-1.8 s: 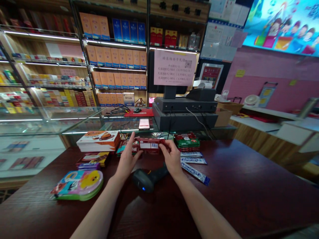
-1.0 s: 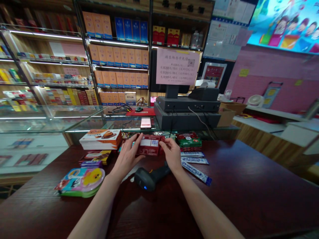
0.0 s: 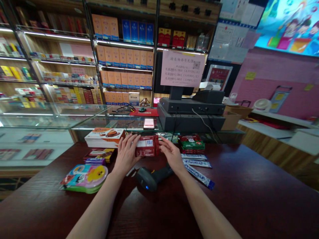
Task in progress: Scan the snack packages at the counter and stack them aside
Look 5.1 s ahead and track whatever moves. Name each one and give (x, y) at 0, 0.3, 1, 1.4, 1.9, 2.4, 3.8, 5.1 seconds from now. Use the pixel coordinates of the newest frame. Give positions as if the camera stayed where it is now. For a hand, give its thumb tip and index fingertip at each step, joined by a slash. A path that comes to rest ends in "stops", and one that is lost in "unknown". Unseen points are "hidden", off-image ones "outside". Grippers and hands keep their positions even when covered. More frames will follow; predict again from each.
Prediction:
red and teal snack packet: (146, 146) (143, 145) (138, 144) (137, 143) (138, 143) (138, 143) (141, 145) (148, 148)
black barcode scanner: (152, 178) (152, 178) (153, 178) (152, 174) (156, 157) (157, 156) (152, 176) (153, 175)
left hand: (140, 153)/(140, 136) (137, 152)/(137, 136) (133, 151)/(132, 135) (131, 151)/(131, 135) (130, 152)/(132, 135) (130, 152)/(132, 135) (134, 151)/(134, 136) (138, 154)/(144, 137)
right hand: (161, 145)/(160, 137) (160, 150)/(158, 143) (165, 184)/(155, 161) (161, 178)/(152, 163) (164, 164)/(159, 145) (165, 163)/(160, 144) (162, 173)/(155, 158) (159, 151)/(159, 146)

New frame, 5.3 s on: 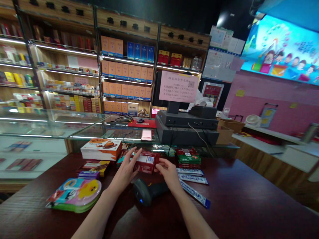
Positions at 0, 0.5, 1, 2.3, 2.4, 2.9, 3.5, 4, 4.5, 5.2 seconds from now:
red and teal snack packet: (145, 162) (149, 160) (150, 158) (145, 158) (143, 158) (135, 155) (133, 156) (131, 155) stops
left hand: (135, 168)/(141, 150) (139, 167)/(140, 149) (139, 161)/(138, 150) (135, 161)/(135, 154) (134, 161)/(134, 154) (128, 165)/(127, 152) (125, 168)/(126, 156) (127, 167)/(129, 157) stops
right hand: (156, 164)/(156, 160) (160, 161)/(159, 163) (162, 161)/(160, 162) (155, 170)/(152, 156) (154, 170)/(150, 155) (145, 164)/(141, 151) (141, 164)/(137, 153) (139, 164)/(135, 153) stops

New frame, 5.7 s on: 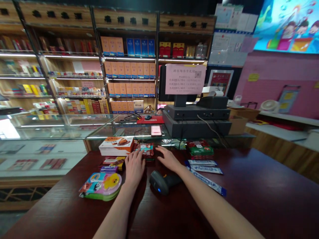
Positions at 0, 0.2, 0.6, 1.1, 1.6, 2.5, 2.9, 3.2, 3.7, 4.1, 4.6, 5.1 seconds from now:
red and green snack packet: (200, 147) (200, 147) (200, 147) (200, 147) (200, 149) (196, 152) (180, 148) (164, 147) (163, 147) (162, 149) (163, 154) (159, 151)
left hand: (143, 159)/(144, 150) (144, 158)/(146, 150) (152, 156)/(155, 150) (178, 153)/(181, 146) (194, 157)/(191, 146) (197, 160)/(194, 157) (176, 157)/(176, 153) (155, 155)/(155, 146) (153, 159)/(155, 148) (150, 159)/(153, 151) (151, 157)/(151, 154) (150, 153)/(145, 146)
right hand: (160, 158)/(155, 149) (165, 158)/(160, 149) (186, 155)/(181, 147) (209, 152)/(204, 145) (208, 149)/(205, 144) (203, 157)/(201, 150) (188, 158)/(185, 147) (174, 157)/(171, 144) (174, 156)/(171, 145) (174, 158)/(170, 151) (174, 157)/(171, 153) (170, 154)/(171, 151)

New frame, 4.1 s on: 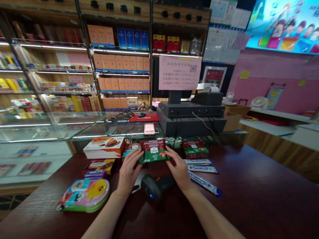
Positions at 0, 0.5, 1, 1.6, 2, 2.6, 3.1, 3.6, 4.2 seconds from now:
red and green snack packet: (154, 151) (155, 156) (151, 153) (152, 157) (150, 158) (149, 158) (147, 157) (142, 155) (140, 155)
left hand: (141, 162)/(144, 153) (142, 160)/(142, 156) (141, 155)/(135, 147) (145, 159)/(146, 143) (145, 165)/(144, 142) (143, 165)/(144, 145) (143, 166)/(142, 146) (138, 163)/(136, 145) (136, 162)/(133, 145)
right hand: (168, 159)/(163, 152) (167, 159)/(164, 155) (163, 155)/(164, 152) (163, 152)/(164, 150) (162, 152)/(163, 150) (161, 153)/(162, 149) (161, 154)/(161, 145) (162, 160)/(159, 151) (169, 186)/(163, 163)

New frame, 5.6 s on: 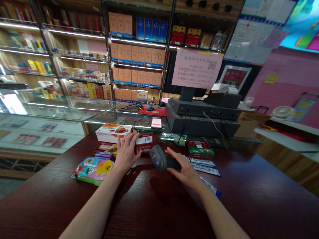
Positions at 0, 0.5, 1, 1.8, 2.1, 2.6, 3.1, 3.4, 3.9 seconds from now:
black barcode scanner: (163, 160) (163, 160) (163, 160) (157, 176) stops
red and green snack packet: (144, 143) (143, 143) (144, 142) (142, 143) (143, 143) (144, 144) (148, 146) stops
left hand: (139, 150)/(138, 134) (138, 149)/(138, 134) (138, 150)/(138, 134) (138, 150)/(137, 134) (137, 150)/(137, 133) (139, 151)/(140, 134) (141, 153)/(143, 136) stops
right hand: (169, 167)/(167, 148) (169, 168)/(167, 149) (169, 167)/(167, 148) (167, 180)/(158, 159) (167, 185)/(157, 162) (168, 163)/(164, 155) (165, 148)/(165, 140) (159, 146)/(160, 140) (158, 145)/(160, 145)

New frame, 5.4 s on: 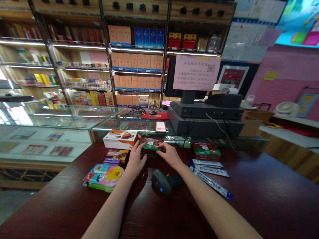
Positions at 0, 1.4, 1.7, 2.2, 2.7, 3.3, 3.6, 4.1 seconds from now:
left hand: (144, 154)/(145, 144) (143, 157)/(143, 144) (143, 157)/(143, 144) (143, 156)/(144, 143) (144, 153)/(146, 144) (157, 150)/(162, 143) (171, 150)/(177, 143) (191, 154)/(195, 146)
right hand: (157, 151)/(158, 149) (155, 150)/(153, 147) (155, 150)/(153, 147) (156, 150)/(155, 146) (165, 151)/(163, 146) (188, 152)/(185, 148) (199, 153)/(196, 148) (212, 152)/(209, 148)

